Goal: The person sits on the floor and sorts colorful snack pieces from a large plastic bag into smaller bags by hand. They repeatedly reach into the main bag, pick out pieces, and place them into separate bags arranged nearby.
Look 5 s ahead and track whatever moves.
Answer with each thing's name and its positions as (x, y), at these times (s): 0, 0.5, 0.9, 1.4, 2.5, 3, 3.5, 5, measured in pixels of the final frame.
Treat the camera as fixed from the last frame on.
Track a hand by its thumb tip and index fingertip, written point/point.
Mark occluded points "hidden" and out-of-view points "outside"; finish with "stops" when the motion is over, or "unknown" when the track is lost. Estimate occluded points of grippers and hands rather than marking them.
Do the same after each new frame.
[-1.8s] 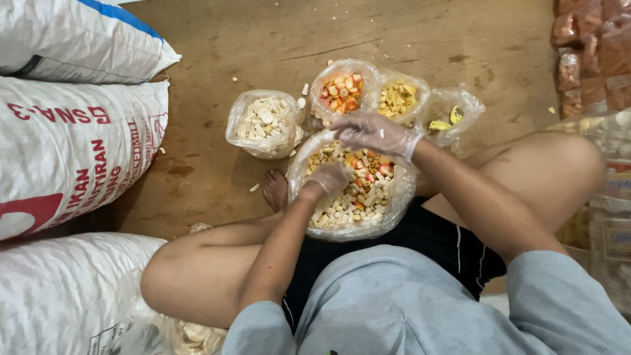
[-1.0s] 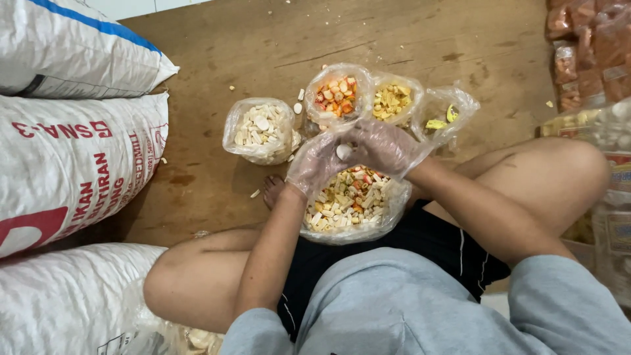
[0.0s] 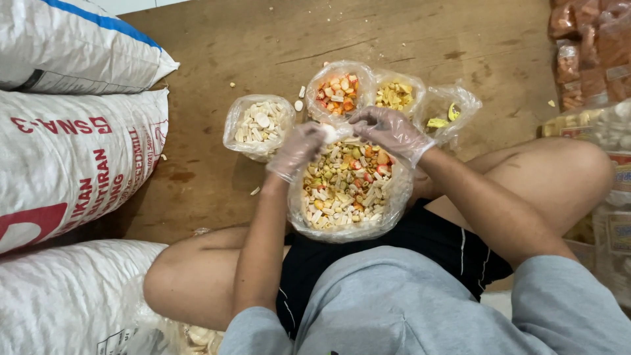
small bunch of cream snack pieces: hidden hidden hidden hidden hidden (371, 40) (370, 67) (348, 75)
left hand: (327, 134)/(325, 134) (300, 120)/(286, 119) (356, 184)/(343, 189) (349, 187)/(345, 182) (333, 138)/(329, 141) (298, 73)/(299, 74) (326, 86)/(324, 81) (337, 125)/(341, 102)
right hand: (354, 128)/(352, 124) (351, 172)/(353, 160) (359, 161)/(347, 148) (353, 152)/(351, 146) (354, 134)/(352, 133) (373, 49)/(365, 48) (366, 78)/(366, 67) (359, 89)/(357, 66)

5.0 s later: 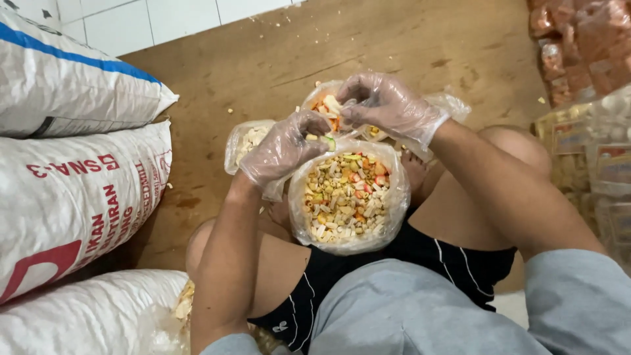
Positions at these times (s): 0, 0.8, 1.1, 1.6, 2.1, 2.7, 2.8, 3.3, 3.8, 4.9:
small bunch of cream snack pieces: (333, 104) (325, 141) (321, 145) hidden hidden hidden hidden hidden hidden hidden
small bunch of white snack sticks: hidden hidden hidden hidden hidden hidden hidden hidden (355, 185) (342, 169)
left hand: (327, 151)/(329, 129) (338, 179)/(343, 172) (328, 153)/(328, 134) (275, 148)/(275, 143) (283, 178)/(288, 164) (306, 178)/(299, 176) (303, 173)/(296, 172) (285, 162)/(279, 163) (288, 163)/(280, 167) (347, 187)/(331, 160)
right hand: (345, 116)/(341, 95) (340, 144)/(330, 131) (335, 144)/(328, 129) (336, 129)/(332, 120) (349, 176)/(350, 179) (378, 189)/(373, 173) (376, 191)/(371, 174) (368, 199)/(365, 175) (356, 204)/(352, 189) (336, 164)/(329, 159)

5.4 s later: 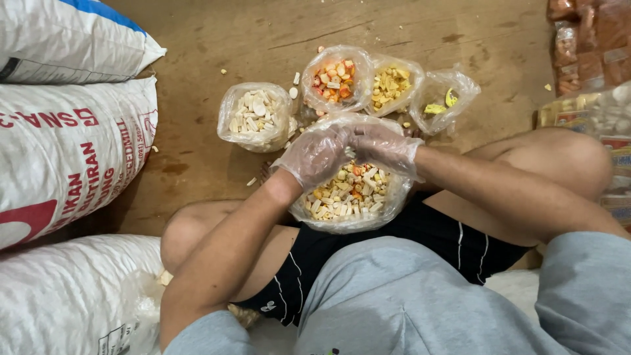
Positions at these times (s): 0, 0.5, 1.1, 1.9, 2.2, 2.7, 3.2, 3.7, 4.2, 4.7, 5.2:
small bunch of white snack sticks: (350, 153) (348, 148) (342, 133) hidden hidden hidden hidden hidden hidden hidden hidden
left hand: (344, 162)/(341, 143) (348, 163)/(342, 147) (341, 146)/(337, 135) (277, 127)/(266, 123) (260, 122)/(253, 121) (294, 157)/(295, 145) (309, 164)/(309, 165) (317, 149)/(325, 140) (337, 157)/(334, 161) (264, 119)/(255, 110) (315, 176)/(316, 175)
right hand: (344, 141)/(340, 140) (344, 139)/(337, 139) (348, 120)/(339, 125) (349, 119)/(338, 125) (345, 143)/(342, 135) (367, 190)/(364, 179) (359, 178)/(363, 175) (344, 148)/(335, 142) (339, 170)/(342, 168) (355, 172)/(358, 164) (365, 181)/(365, 179)

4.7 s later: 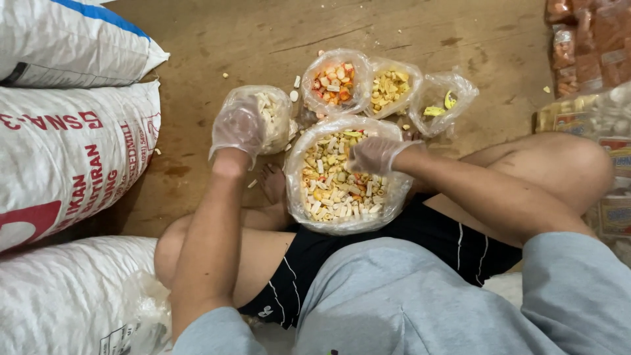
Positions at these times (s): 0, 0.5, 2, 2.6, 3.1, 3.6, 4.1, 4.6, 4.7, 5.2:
small bunch of white snack sticks: hidden hidden (348, 125) (326, 128) hidden hidden hidden hidden hidden hidden
left hand: (263, 121)/(254, 113) (314, 177)/(315, 176) (347, 152)/(345, 133) (328, 139)/(326, 122) (285, 122)/(280, 109) (304, 173)/(297, 174) (315, 178)/(314, 186) (315, 179)/(313, 182) (313, 178)/(311, 177) (313, 174)/(311, 176)
right hand: (354, 173)/(357, 166) (364, 183)/(365, 181) (352, 141)/(346, 125) (343, 146)/(337, 126) (346, 180)/(349, 163) (345, 175)/(353, 168) (347, 182)/(345, 178) (347, 181)/(350, 180) (336, 181)/(340, 181) (346, 156)/(337, 156)

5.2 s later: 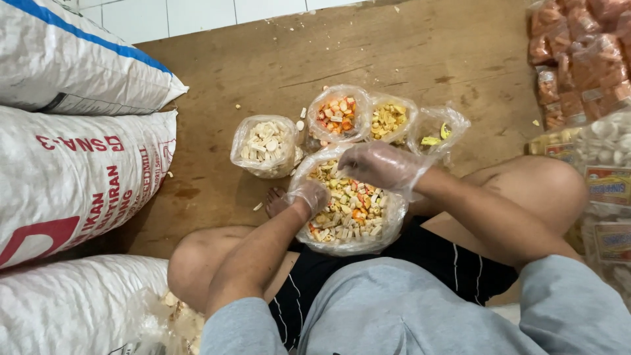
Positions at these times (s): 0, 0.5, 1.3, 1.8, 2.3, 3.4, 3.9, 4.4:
small bunch of white snack sticks: hidden hidden hidden hidden hidden (350, 139) (331, 136) hidden
left hand: (318, 196)/(316, 198) (317, 198)/(321, 191) (325, 199)/(323, 194) (318, 199)/(320, 192) (315, 196)/(316, 194) (349, 146)/(350, 122) (325, 148)/(328, 132) (274, 150)/(276, 139)
right hand: (348, 175)/(340, 175) (364, 186)/(353, 179) (342, 188)/(348, 185) (342, 192)/(347, 187) (346, 190)/(351, 187) (359, 138)/(349, 128) (349, 138)/(343, 125) (349, 165)/(339, 161)

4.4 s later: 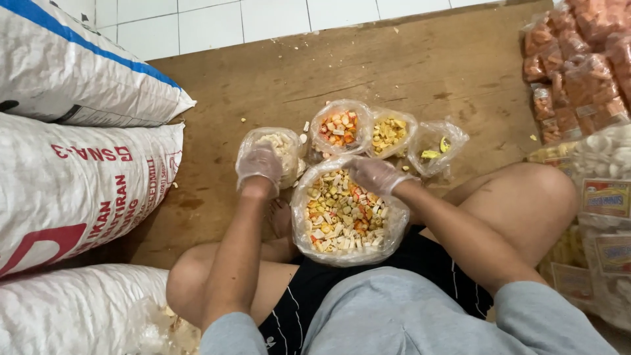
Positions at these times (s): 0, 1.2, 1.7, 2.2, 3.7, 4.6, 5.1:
yellow snack piece: hidden (355, 170) (355, 188) (359, 186) hidden (348, 131) (356, 154)
left hand: (278, 163)/(280, 152) (323, 213)/(321, 215) (328, 213)/(325, 214) (336, 213)/(329, 209) (340, 178)/(337, 181) (329, 181)/(328, 185) (326, 180)/(324, 182)
right hand: (350, 178)/(341, 174) (347, 181)/(344, 176) (348, 168)/(339, 175) (350, 171)/(345, 176) (350, 181)/(343, 170) (345, 128)/(354, 103) (346, 147)/(349, 136)

